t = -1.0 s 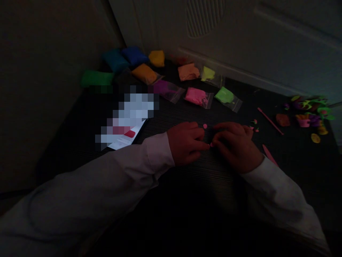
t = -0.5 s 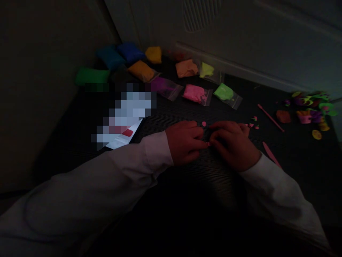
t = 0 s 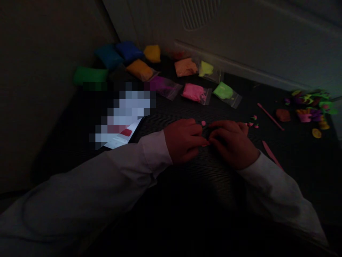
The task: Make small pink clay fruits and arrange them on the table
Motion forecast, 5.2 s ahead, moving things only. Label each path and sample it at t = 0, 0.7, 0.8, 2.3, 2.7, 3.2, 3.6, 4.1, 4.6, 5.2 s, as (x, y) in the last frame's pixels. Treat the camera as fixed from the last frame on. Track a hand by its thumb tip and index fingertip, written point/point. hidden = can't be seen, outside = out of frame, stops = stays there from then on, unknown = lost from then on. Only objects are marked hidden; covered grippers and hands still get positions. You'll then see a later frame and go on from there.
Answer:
tiny pink clay disc: (204, 123) (204, 123) (204, 123) (203, 124) (211, 128) (213, 141) stops
left hand: (199, 147)/(207, 144) (199, 150)/(210, 143) (199, 150)/(209, 143) (196, 132)/(198, 131) (201, 138)/(201, 137) (203, 149)/(210, 144) (203, 149)/(210, 143) (203, 150)/(210, 144) (203, 149)/(209, 144) (203, 147)/(209, 142)
right hand: (213, 139)/(211, 140) (213, 139)/(212, 137) (212, 140)/(211, 136) (206, 122)/(206, 123) (215, 127)/(214, 127) (218, 138)/(216, 138) (216, 138)/(214, 139) (216, 138)/(213, 138) (216, 138)/(213, 138) (219, 137)/(214, 135)

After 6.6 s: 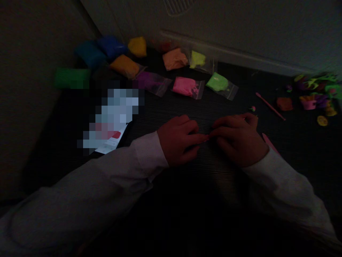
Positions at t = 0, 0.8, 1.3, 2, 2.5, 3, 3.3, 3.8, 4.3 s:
left hand: (198, 148)/(207, 138) (195, 143)/(201, 141) (194, 141)/(196, 142) (192, 144)/(195, 144) (192, 143)/(197, 141) stops
right hand: (217, 137)/(210, 137) (215, 139)/(207, 139) (211, 144)/(201, 141) (209, 145)/(200, 142) (209, 146)/(200, 142) (207, 149)/(198, 144) (207, 149)/(198, 145) (208, 149)/(199, 144) (208, 147)/(200, 142)

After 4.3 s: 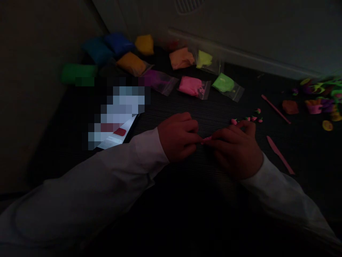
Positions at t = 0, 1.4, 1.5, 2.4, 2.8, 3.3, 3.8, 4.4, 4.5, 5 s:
left hand: (197, 143)/(202, 142) (197, 146)/(208, 141) (197, 146)/(205, 142) (197, 142)/(198, 140) (198, 146)/(203, 144) (197, 147)/(203, 144) (197, 146)/(200, 143) (197, 148)/(206, 143) (197, 147)/(202, 143) (197, 145)/(209, 141)
right hand: (213, 148)/(204, 142) (221, 150)/(211, 141) (222, 149)/(211, 140) (217, 156)/(206, 143) (212, 160)/(201, 147) (214, 156)/(205, 143) (212, 157)/(203, 143) (213, 154)/(205, 141) (213, 155)/(205, 143) (211, 158)/(202, 146)

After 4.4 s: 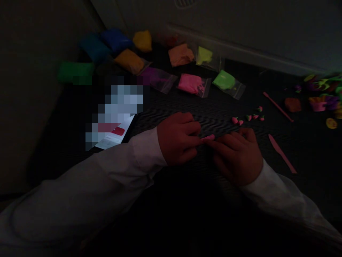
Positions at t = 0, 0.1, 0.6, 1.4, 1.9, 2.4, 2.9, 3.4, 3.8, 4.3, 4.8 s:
left hand: (197, 147)/(206, 142) (197, 146)/(202, 142) (197, 144)/(210, 140) (195, 144)/(212, 138) (196, 143)/(211, 139) (196, 143)/(208, 140) (195, 140)/(205, 136) stops

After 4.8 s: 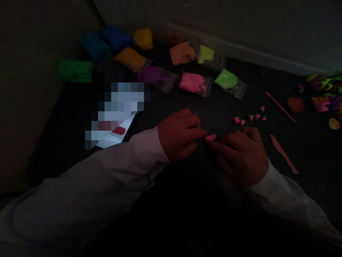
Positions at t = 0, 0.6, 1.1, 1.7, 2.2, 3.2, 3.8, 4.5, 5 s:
right hand: (216, 154)/(207, 141) (218, 151)/(210, 140) (218, 153)/(209, 142) (221, 150)/(213, 139) (218, 148)/(215, 139) (215, 148)/(214, 144) (218, 148)/(215, 142) stops

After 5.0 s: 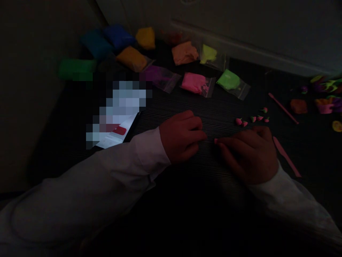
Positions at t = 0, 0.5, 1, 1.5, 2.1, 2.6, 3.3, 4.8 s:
small pink clay strip: (216, 141) (217, 142) (217, 141) (219, 141) (225, 143) (254, 137) hidden hidden
left hand: (198, 141)/(203, 140) (199, 141)/(204, 140) (199, 141)/(204, 140) (199, 142)/(204, 139) (199, 141)/(205, 140) (216, 132)/(222, 126) unknown
right hand: (222, 149)/(219, 143) (224, 158)/(215, 148) (225, 158)/(214, 144) (231, 157)/(219, 144) (226, 151)/(231, 145) (254, 145)/(253, 136) unknown

